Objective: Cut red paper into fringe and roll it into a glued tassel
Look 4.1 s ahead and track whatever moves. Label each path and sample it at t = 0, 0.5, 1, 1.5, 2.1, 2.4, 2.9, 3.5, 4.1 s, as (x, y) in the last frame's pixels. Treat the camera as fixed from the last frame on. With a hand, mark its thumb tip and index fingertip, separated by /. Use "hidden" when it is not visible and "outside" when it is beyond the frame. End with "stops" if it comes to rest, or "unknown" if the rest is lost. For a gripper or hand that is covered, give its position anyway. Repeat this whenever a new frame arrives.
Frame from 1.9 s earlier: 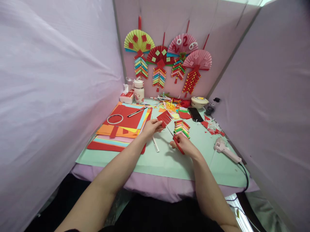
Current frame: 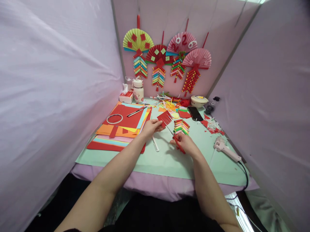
fringed red paper piece: (165, 119) (167, 120) (167, 120) (167, 121) (169, 123) (169, 123) (168, 121) (158, 116) (151, 112)
red-handled scissors: (175, 138) (175, 138) (175, 138) (175, 138) (175, 138) (175, 138) (175, 138) (175, 126) (168, 128)
left hand: (163, 121)/(162, 124) (165, 123)/(163, 125) (166, 123)/(164, 125) (164, 121)/(162, 122) (165, 123)/(165, 125) (166, 123)/(165, 125) (165, 122)/(163, 124) (155, 117)/(154, 118) (152, 116)/(148, 116)
right hand: (170, 141)/(176, 142) (171, 142)/(176, 142) (171, 141)/(176, 142) (170, 141)/(175, 142) (170, 141)/(176, 141) (171, 142)/(176, 142) (171, 142)/(176, 142) (172, 133)/(176, 131) (163, 129)/(165, 129)

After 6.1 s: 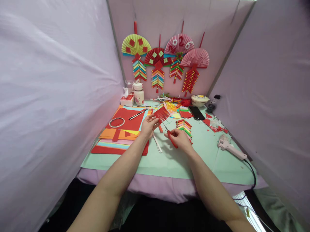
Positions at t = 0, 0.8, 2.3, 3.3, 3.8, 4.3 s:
fringed red paper piece: (162, 115) (162, 115) (164, 117) (166, 119) stops
left hand: (159, 119)/(154, 116) (159, 119)/(154, 116) (160, 121)/(156, 118) (161, 120)/(160, 121) (161, 120)/(160, 121) (163, 122)/(162, 123)

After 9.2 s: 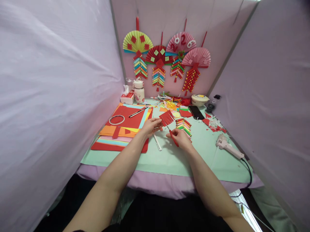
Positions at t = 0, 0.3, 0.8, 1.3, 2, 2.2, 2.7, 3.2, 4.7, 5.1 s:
fringed red paper piece: (167, 118) (166, 117) (161, 114) (162, 115) (163, 115) (163, 115) (165, 117) (167, 118) (162, 114) (163, 115)

